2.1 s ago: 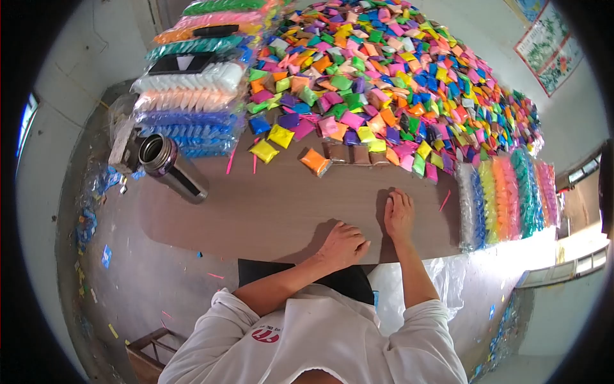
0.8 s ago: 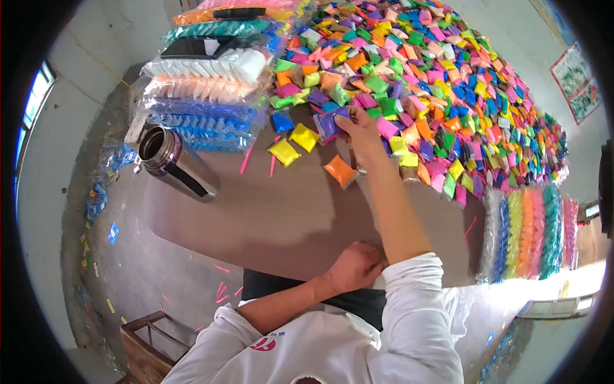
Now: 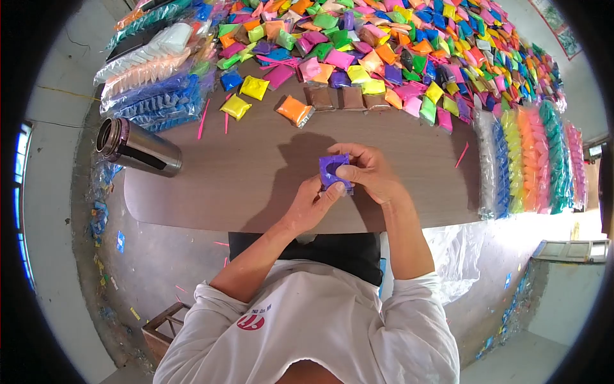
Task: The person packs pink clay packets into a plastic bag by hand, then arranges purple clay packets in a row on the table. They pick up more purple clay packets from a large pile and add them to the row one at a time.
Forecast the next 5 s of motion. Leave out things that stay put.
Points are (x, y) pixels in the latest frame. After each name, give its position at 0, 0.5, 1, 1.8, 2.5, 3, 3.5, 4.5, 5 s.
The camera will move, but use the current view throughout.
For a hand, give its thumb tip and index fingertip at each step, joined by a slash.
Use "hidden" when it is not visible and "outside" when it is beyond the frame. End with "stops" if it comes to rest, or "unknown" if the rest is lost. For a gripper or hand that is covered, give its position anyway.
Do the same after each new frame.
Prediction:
purple clay packet: (335, 173) (338, 175) (275, 141) (196, 161) (202, 156) stops
purple clay packet: (263, 46) (263, 46) (263, 46) (261, 48) (260, 49) (263, 38) (279, 89) (292, 178) (298, 189)
left hand: (342, 187)/(343, 186) (343, 186)/(344, 183) (349, 204)/(349, 196) (345, 207)/(348, 194) (342, 205)/(341, 200) (342, 203)/(343, 198) (347, 202)/(342, 202) (281, 189)/(296, 179) (293, 197)/(299, 193)
right hand: (337, 168)/(331, 155) (340, 176)/(336, 171) (279, 142)/(280, 131) (195, 160)/(194, 145) (258, 56)/(263, 45) (267, 34)/(266, 38) (277, 94)/(279, 87) (293, 189)/(303, 168) (286, 183)/(287, 177)

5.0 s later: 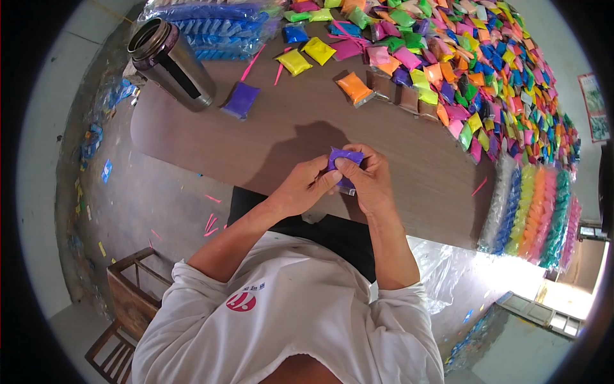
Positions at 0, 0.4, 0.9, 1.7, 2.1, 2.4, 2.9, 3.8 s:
purple clay packet: (345, 167) (347, 165) (351, 136) (265, 110) stops
purple clay packet: (402, 78) (402, 78) (402, 78) (402, 78) (402, 78) (399, 76) (415, 68) (349, 174)
left hand: (339, 174)/(341, 171) (339, 172)/(336, 176) (340, 176)/(336, 183) (342, 187)/(346, 181) (343, 187)/(341, 188) (344, 186)/(342, 188) (345, 186)/(341, 187) (347, 184)/(343, 179)
right hand: (340, 158)/(338, 152) (346, 152)/(341, 148) (357, 128)/(357, 120) (270, 106)/(277, 89) (361, 79)/(363, 70) (403, 84)/(407, 78) (422, 77)/(419, 76) (354, 170)/(351, 167)

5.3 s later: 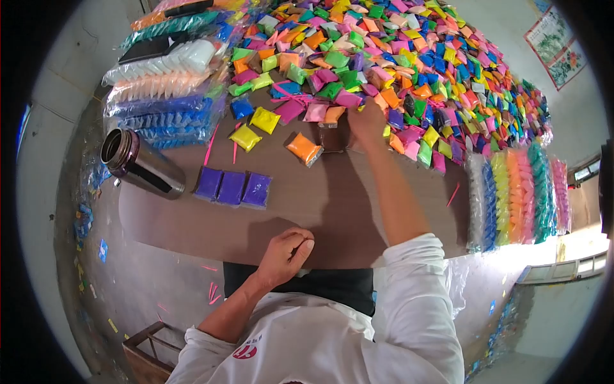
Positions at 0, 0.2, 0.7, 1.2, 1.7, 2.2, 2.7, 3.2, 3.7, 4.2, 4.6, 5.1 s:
purple clay packet: hidden (355, 98) (355, 98) (367, 97) (313, 220) (307, 231) (308, 219) (303, 219) (297, 196) (279, 194) stops
pink clay packet: (348, 99) (322, 87) (311, 94) stops
left hand: (312, 243)/(308, 247) (311, 244)/(308, 246) (313, 243)/(308, 249) (312, 240)/(310, 242) (292, 226)/(308, 237) (299, 231)/(309, 233) (273, 218)/(299, 230) (295, 223)/(307, 231) (313, 243)/(312, 242) stops
right hand: (353, 107)/(363, 107) (319, 106)/(324, 104) (359, 106)/(363, 91) (371, 100)/(371, 99) (333, 221)/(326, 217) (326, 212)/(319, 204) (320, 210)/(320, 214) (309, 209)/(307, 212) (298, 192)/(296, 184) (282, 191)/(288, 180) (284, 189)/(287, 183) (346, 111)/(351, 102)

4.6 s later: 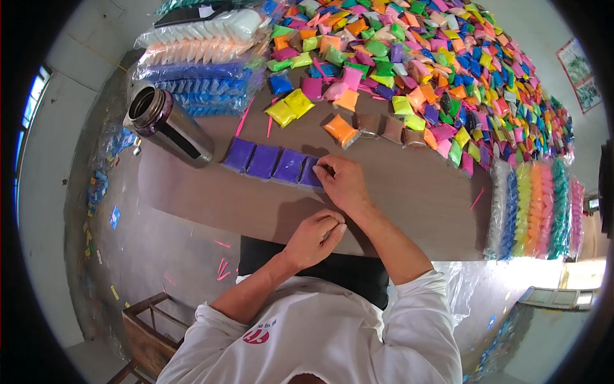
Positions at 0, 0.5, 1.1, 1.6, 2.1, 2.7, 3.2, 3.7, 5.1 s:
purple clay packet: (384, 92) (383, 91) (384, 113) (345, 213) (339, 204) (349, 179) (339, 177) stops
purple clay packet: (432, 114) (432, 114) (432, 114) (432, 114) (432, 114) (432, 114) (432, 114) (429, 112) (345, 211)
left hand: (342, 228)/(341, 226) (343, 228)/(340, 228) (342, 224)/(340, 226) (343, 222)/(341, 222) (321, 204)/(337, 220) (345, 227)/(339, 229) stops
right hand: (319, 168)/(322, 163) (384, 99)/(390, 91) (397, 105)/(391, 109) (347, 198)/(340, 195) (341, 200)/(342, 210) (350, 182)/(355, 177) (350, 182)/(353, 172) (427, 116)/(436, 108) (350, 209)/(346, 208)

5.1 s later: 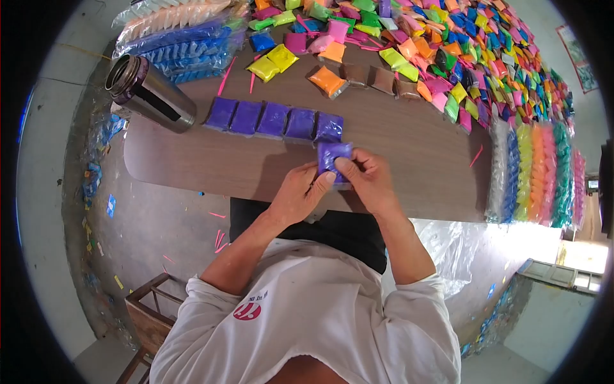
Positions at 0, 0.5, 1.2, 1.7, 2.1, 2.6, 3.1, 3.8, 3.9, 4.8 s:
purple clay packet: (334, 161) (359, 136) stops
purple clay packet: hidden hidden hidden (463, 73) (439, 105) (331, 175) (330, 169) (337, 187) (336, 191) (341, 184)
left hand: (334, 176)/(329, 178) (333, 181)/(329, 185) (336, 181)/(333, 184) (340, 179)/(334, 184) (338, 178)/(334, 181) (337, 182)/(334, 177) (326, 171)/(332, 180) (340, 187)/(331, 186) stops
right hand: (339, 158)/(336, 159) (365, 133)/(375, 126) (455, 84)/(462, 84) (460, 77)/(463, 80) (456, 113)/(450, 109) (352, 181)/(351, 181) (366, 166)/(353, 163) (345, 181)/(343, 176) (341, 187)/(339, 182) (351, 177)/(345, 173)

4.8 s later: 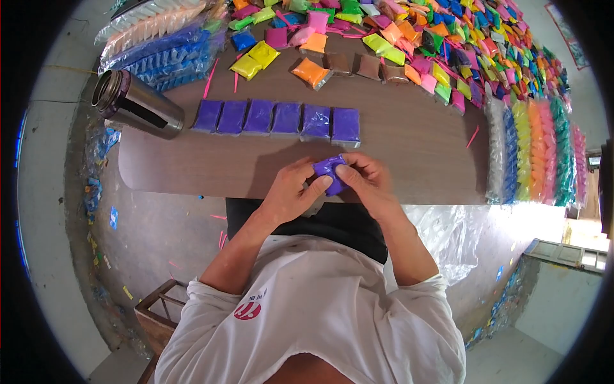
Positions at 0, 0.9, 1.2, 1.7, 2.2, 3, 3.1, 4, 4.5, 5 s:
purple clay packet: (331, 175) (377, 127) stops
purple clay packet: hidden hidden hidden hidden (466, 53) (343, 160) (340, 161) (410, 134) (407, 129) (405, 128)
left hand: (330, 181)/(322, 177) (327, 177)/(323, 178) (329, 176)/(325, 178) (330, 170)/(326, 175) (336, 157)/(330, 166) (341, 178)/(324, 178) (340, 179)/(324, 179) (337, 179)/(330, 178) stops
right hand: (339, 167)/(333, 163) (379, 130)/(387, 128) (381, 127)/(387, 124) (475, 65)/(476, 62) (465, 56)/(469, 54) (348, 171)/(343, 154) (346, 170)/(341, 152) (409, 131)/(408, 128) (405, 130)/(410, 123) (418, 80)/(415, 82)

